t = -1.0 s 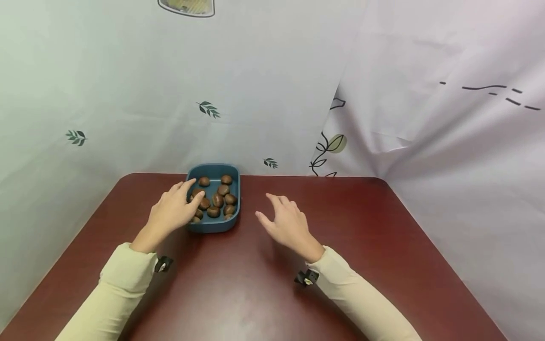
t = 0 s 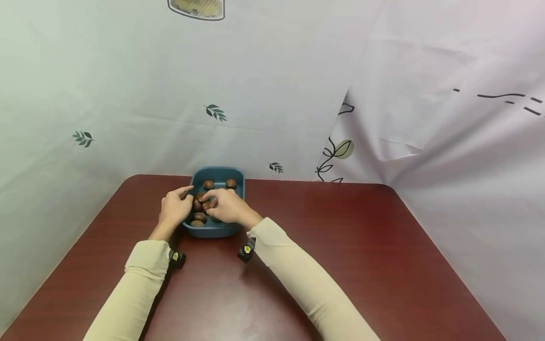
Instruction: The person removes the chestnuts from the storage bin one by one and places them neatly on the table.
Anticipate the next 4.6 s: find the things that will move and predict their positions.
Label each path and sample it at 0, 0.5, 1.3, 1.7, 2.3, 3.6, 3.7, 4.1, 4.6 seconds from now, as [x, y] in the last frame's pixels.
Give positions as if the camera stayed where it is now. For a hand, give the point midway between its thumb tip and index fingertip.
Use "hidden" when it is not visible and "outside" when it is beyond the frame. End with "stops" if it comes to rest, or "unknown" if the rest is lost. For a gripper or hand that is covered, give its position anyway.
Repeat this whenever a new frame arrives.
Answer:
brown chestnut: [197, 224] [197, 224] [197, 222] [219, 202] [258, 194] [267, 202] stops
right hand: [197, 208] [191, 223] [188, 225] [212, 206] [252, 196] [262, 203] [262, 203] [262, 200] [250, 189]

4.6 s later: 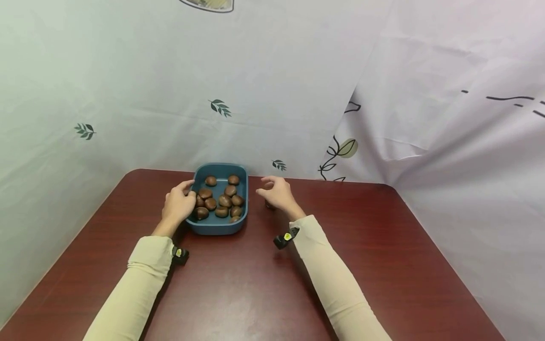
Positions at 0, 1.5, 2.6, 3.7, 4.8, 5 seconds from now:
brown chestnut: [201, 213] [201, 213] [200, 213] [233, 191] [281, 192] [285, 194]
right hand: [254, 186] [193, 212] [191, 220] [227, 192] [276, 192] [280, 195]

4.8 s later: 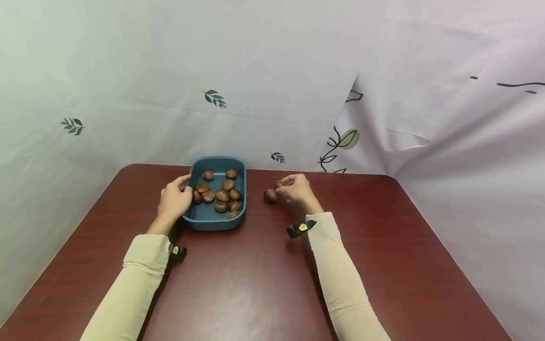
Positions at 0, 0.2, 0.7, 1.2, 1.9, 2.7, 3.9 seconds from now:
right hand: [275, 187] [279, 190] [279, 194] [278, 197] [276, 184] [213, 196] [206, 207]

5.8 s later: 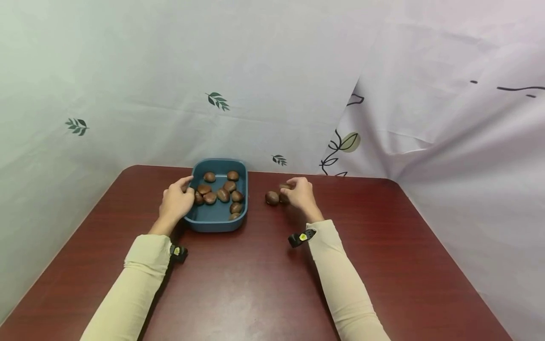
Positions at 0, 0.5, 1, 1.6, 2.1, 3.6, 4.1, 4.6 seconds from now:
brown chestnut: [285, 188] [297, 195] stops
brown chestnut: [223, 195] [223, 195] [223, 195] [223, 195] [223, 195] [220, 197] [218, 191] [231, 186]
right hand: [280, 186] [294, 192] [294, 196] [283, 185] [242, 178] [212, 198] [208, 194] [227, 185]

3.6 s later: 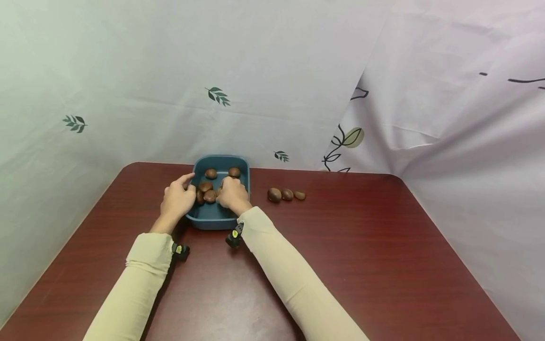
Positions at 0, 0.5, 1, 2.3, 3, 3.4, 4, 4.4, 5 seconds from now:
brown chestnut: [221, 194] [220, 189] [233, 184] [307, 187] [312, 193] stops
right hand: [214, 196] [210, 192] [228, 183] [302, 186] [310, 193] [310, 193] [311, 189] [294, 178] [263, 176]

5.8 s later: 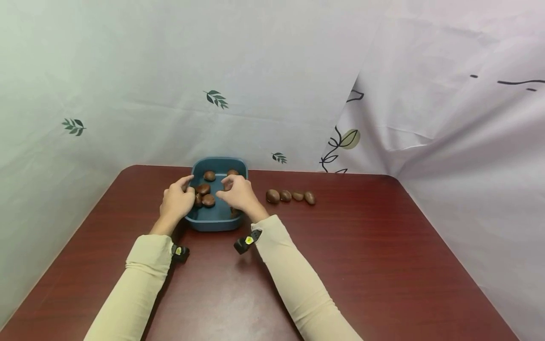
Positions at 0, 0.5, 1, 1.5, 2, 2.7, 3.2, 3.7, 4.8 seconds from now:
brown chestnut: [208, 201] [208, 201] [208, 198] [208, 199] [209, 199] [230, 186] [250, 185] [277, 184] [320, 192]
right hand: [212, 188] [201, 193] [198, 198] [198, 200] [200, 200] [220, 185] [242, 184] [271, 184] [316, 192]

